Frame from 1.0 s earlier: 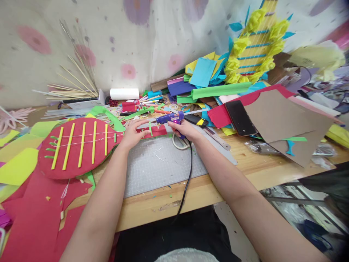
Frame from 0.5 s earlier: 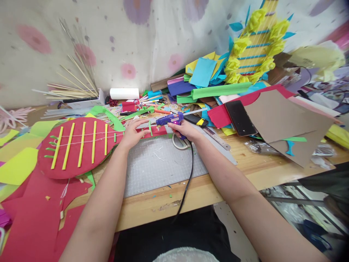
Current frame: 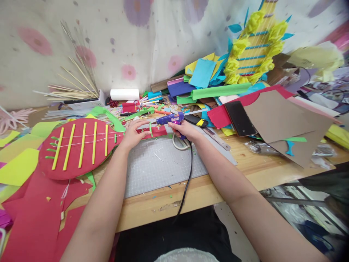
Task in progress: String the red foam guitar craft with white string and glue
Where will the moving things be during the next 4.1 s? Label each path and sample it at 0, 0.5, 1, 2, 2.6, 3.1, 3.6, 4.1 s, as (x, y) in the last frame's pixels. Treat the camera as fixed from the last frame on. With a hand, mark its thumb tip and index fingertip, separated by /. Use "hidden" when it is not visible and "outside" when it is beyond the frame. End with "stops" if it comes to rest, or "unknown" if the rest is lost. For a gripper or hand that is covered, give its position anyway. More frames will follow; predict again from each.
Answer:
blue hot glue gun: (173, 119) (174, 117) (190, 117) stops
left hand: (151, 131)/(150, 122) (151, 132)/(150, 123) (156, 132)/(153, 123) (158, 134)/(157, 127) stops
right hand: (167, 123)/(173, 129) (168, 122)/(175, 128) (184, 121)/(188, 122) (169, 127)/(164, 120) (171, 131)/(163, 121) (168, 132)/(162, 122) stops

